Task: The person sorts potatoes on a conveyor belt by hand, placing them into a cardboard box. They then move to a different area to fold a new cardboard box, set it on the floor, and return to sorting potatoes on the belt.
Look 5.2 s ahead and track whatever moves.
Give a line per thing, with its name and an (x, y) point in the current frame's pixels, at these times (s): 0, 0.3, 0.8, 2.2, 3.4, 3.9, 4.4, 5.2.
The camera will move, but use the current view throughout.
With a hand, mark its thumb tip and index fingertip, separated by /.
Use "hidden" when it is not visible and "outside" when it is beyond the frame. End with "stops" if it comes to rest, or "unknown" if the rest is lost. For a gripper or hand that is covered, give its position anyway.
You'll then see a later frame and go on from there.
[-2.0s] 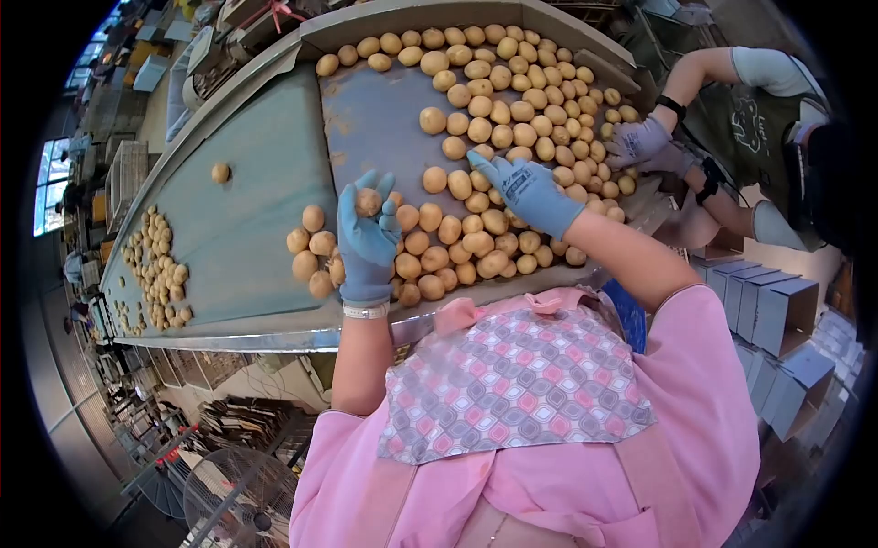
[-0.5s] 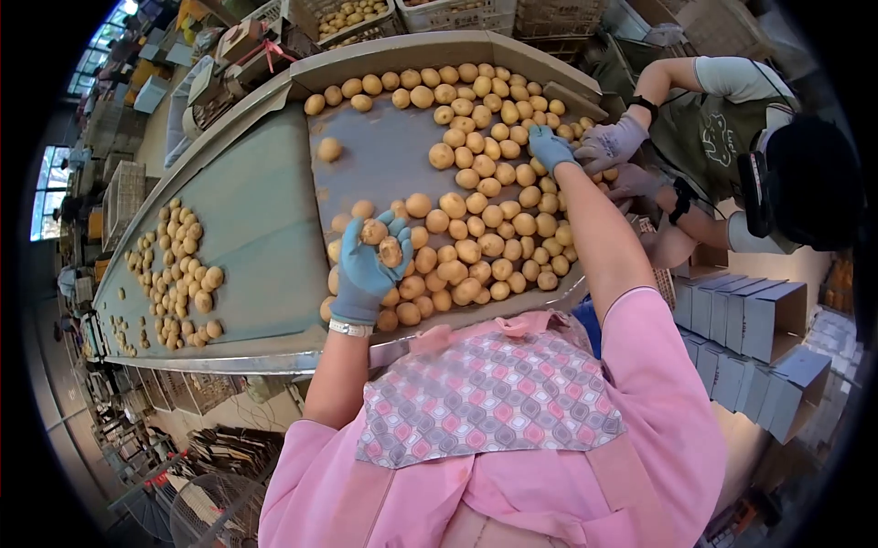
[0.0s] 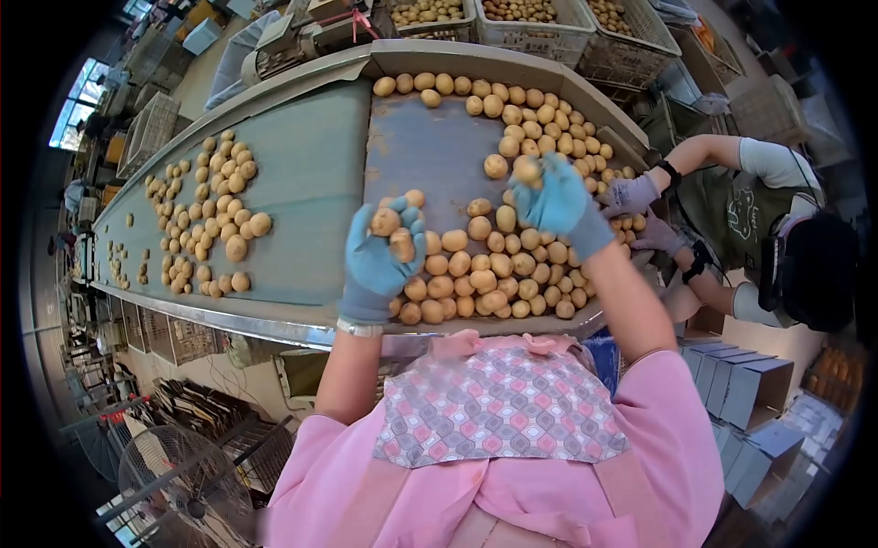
handful of brown potatoes: (394, 233) (233, 372) hidden hidden hidden hidden hidden hidden
tan potato: hidden hidden hidden (221, 282) (214, 276) (201, 263) (197, 266) (194, 267)
left hand: (360, 209)/(394, 201) (220, 372)/(221, 353) (232, 357)/(230, 351) (301, 258)/(311, 230) (203, 253)/(208, 228) (217, 256)/(206, 233) (211, 259)/(197, 232) (204, 262)/(200, 233)
right hand: (553, 140)/(534, 145) (533, 99)/(510, 94) (358, 288)/(341, 272) (392, 203)/(394, 186) (333, 207)/(330, 200) (337, 211)/(338, 207) (314, 90)/(316, 75) (323, 136)/(327, 108)

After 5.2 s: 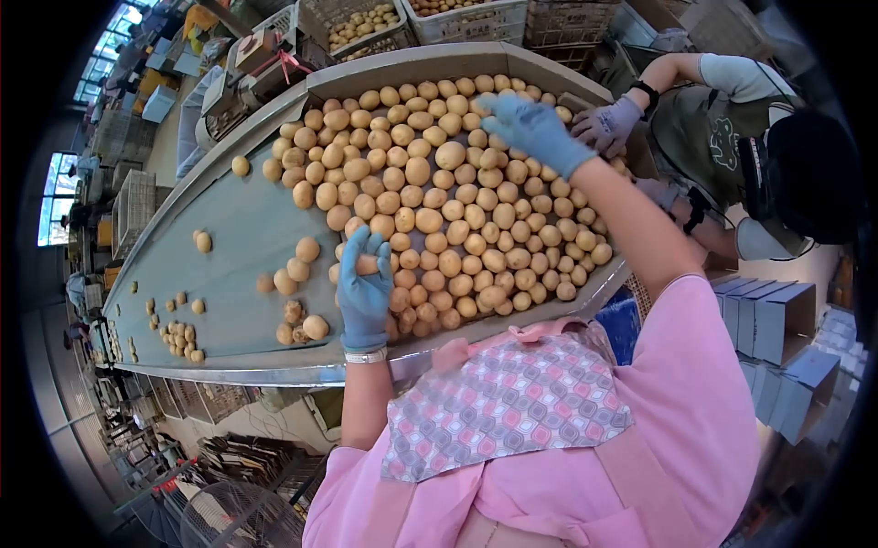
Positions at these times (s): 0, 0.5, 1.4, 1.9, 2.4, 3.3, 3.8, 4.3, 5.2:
tan potato: (366, 264) (344, 274) hidden hidden hidden hidden hidden hidden hidden
handful of small potatoes: hidden hidden hidden hidden hidden hidden hidden (225, 319) (297, 317)
left hand: (381, 256)/(367, 229) (343, 274)/(331, 242) (239, 396)/(233, 388) (341, 359)/(330, 348) (350, 361)/(348, 363) (246, 298)/(245, 286) (306, 373)/(295, 360) (219, 326)/(230, 312) (301, 320)/(298, 289)
right hand: (488, 130)/(482, 108) (459, 81)/(435, 54) (408, 341)/(391, 338) (416, 331)/(405, 327) (432, 308)/(419, 305) (341, 373)/(340, 372) (331, 368)/(334, 365) (327, 360)/(324, 350) (301, 278)/(289, 239)

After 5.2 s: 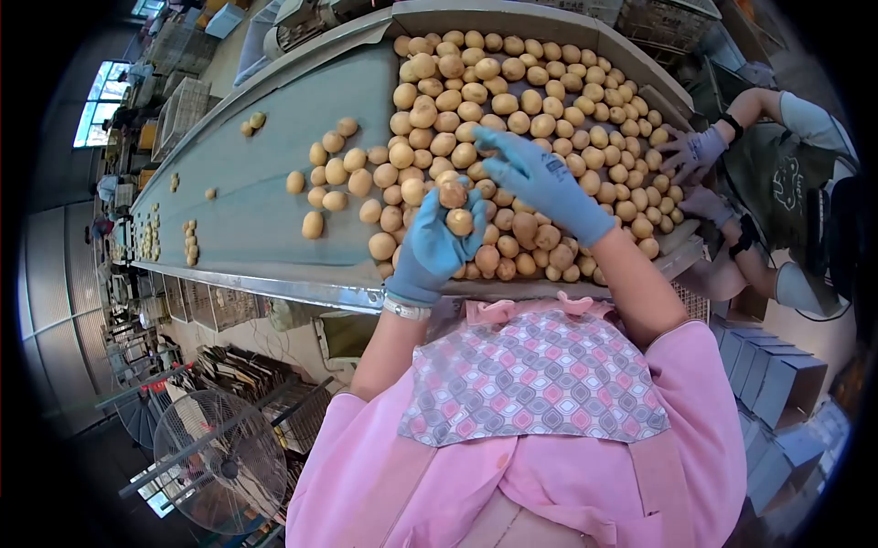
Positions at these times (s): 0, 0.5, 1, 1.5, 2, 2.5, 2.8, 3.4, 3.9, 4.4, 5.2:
handful of small potatoes: (456, 207) (344, 251) (290, 319) hidden hidden hidden hidden hidden hidden hidden hidden
round yellow potato: hidden hidden hidden (528, 102) (492, 184) hidden hidden hidden hidden hidden hidden
left hand: (462, 209)/(463, 183) (320, 256)/(338, 231) (286, 315)/(287, 303) (416, 232)/(428, 199) (454, 273)/(456, 254) (454, 262)/(454, 244) (465, 259)/(456, 235) (397, 184)/(392, 162) (454, 119)/(440, 102) (467, 115)/(442, 88) (465, 96)/(513, 103)
right hand: (482, 172)/(469, 139) (622, 11)/(600, 3) (468, 226)/(451, 225) (521, 89)/(507, 102) (500, 155)/(470, 175) (489, 249)/(475, 239) (497, 237)/(490, 221) (505, 144)/(499, 119) (461, 100)/(441, 78) (450, 77)/(441, 60) (504, 229)/(497, 198)

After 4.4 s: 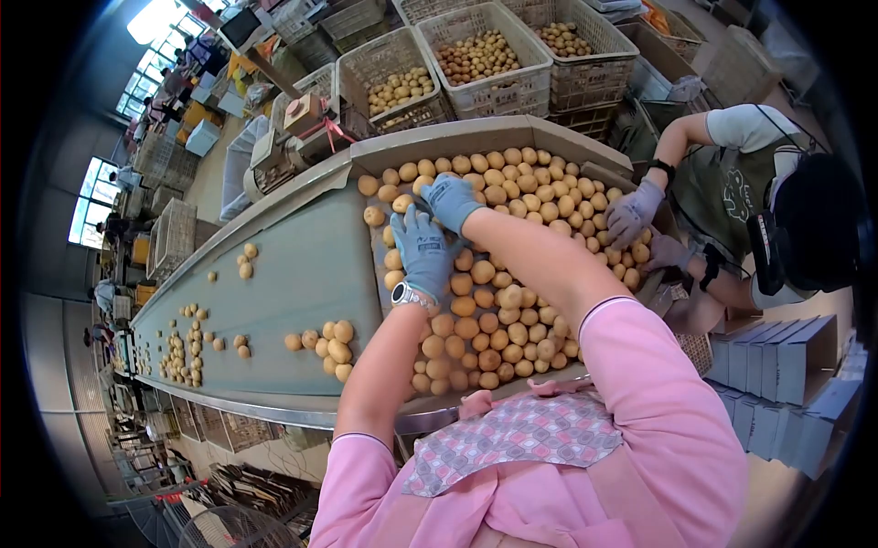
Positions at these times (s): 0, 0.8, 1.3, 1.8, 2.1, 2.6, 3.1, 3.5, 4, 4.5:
pair of large potatoes: hidden (506, 304) (369, 388) (340, 467) hidden hidden hidden hidden hidden hidden
cardboard box filled with potatoes: hidden hidden hidden hidden hidden hidden (664, 257) (664, 257) (647, 339) (630, 450)
left hand: (458, 239)/(433, 219) (461, 235)/(496, 231) (337, 380)/(362, 356) (325, 474)/(326, 456) (341, 460)/(352, 448) (352, 397)/(339, 374) (339, 340)/(337, 314) (442, 426)/(446, 409) (437, 444)/(436, 438) (437, 444)/(433, 441)
right hand: (437, 208)/(427, 193) (509, 331)/(499, 309) (506, 208)/(495, 203) (447, 121)/(427, 110) (417, 236)/(404, 231) (449, 147)/(428, 137) (649, 314)/(658, 293) (638, 285)/(645, 272) (621, 393)/(617, 391) (643, 491)/(645, 489)

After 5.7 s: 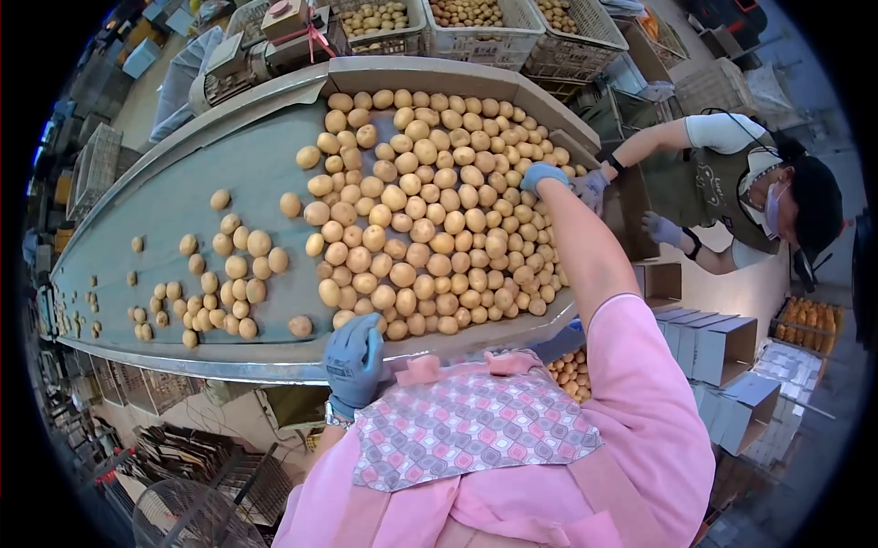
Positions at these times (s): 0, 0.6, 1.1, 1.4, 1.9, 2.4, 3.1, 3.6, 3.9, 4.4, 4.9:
large oblong potato: hidden (545, 237) (625, 32) (522, 167) (511, 254) (481, 271) hidden hidden hidden hidden hidden
round tan potato: hidden (537, 205) outside hidden hidden hidden hidden hidden hidden hidden hidden
left hand: (377, 333)/(375, 318) (376, 331)/(376, 318) (377, 334)/(376, 321) (375, 336)/(374, 322) (361, 325)/(359, 286) (416, 272)/(413, 228) (413, 284)/(409, 241) (401, 210)/(404, 182) (538, 354)/(568, 324) (529, 382)/(547, 368) (556, 426)/(558, 424)
right hand: (525, 181)/(536, 175) (553, 215)/(529, 208) (629, 22)/(619, 21) (531, 137)/(499, 136) (537, 277)/(493, 215) (477, 307)/(475, 232) (583, 94)/(577, 90) (492, 255)/(508, 226) (582, 351)/(592, 337) (576, 418)/(576, 418) (567, 500)/(563, 498)

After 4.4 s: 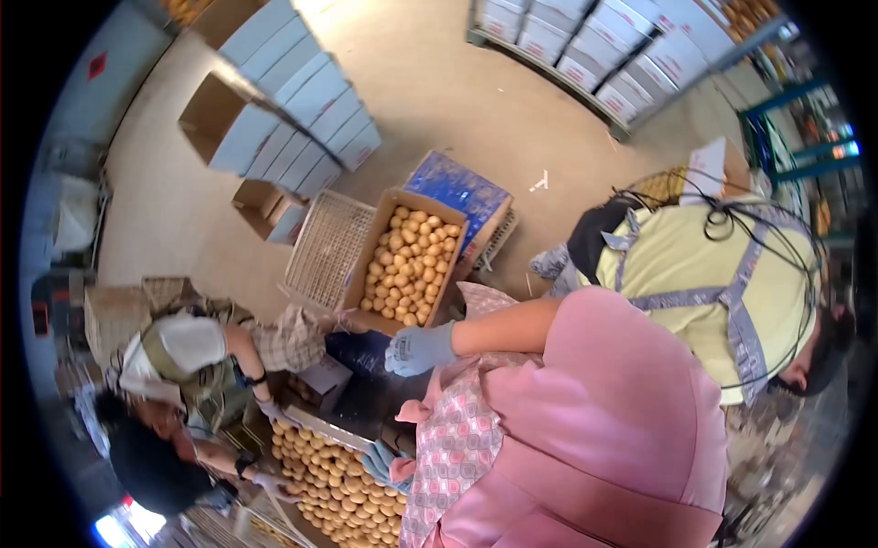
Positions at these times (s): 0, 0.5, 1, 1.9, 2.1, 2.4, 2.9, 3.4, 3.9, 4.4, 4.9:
empty white cardboard box: (236, 19) (236, 19) (236, 19) (236, 19) (236, 19) (240, 24) (136, 78) (200, 209) (218, 244) (228, 204) (208, 190)
left hand: (413, 439)/(394, 430) (430, 335)/(428, 324) (497, 233)/(496, 227) (309, 41)/(290, 35) (301, 45)/(285, 39) (303, 49)/(288, 46) (257, 62)/(253, 66) (236, 196)/(233, 192) (249, 237)/(252, 246) (251, 214)/(256, 218) (243, 152)/(234, 168)
right hand: (403, 371)/(404, 365) (494, 272)/(496, 266) (658, 114)/(657, 107) outside outside (261, 29)/(255, 30) (145, 22)/(138, 31) (238, 179)/(237, 181) (209, 116)/(201, 125) (221, 108)/(211, 114) (230, 128)/(232, 123)

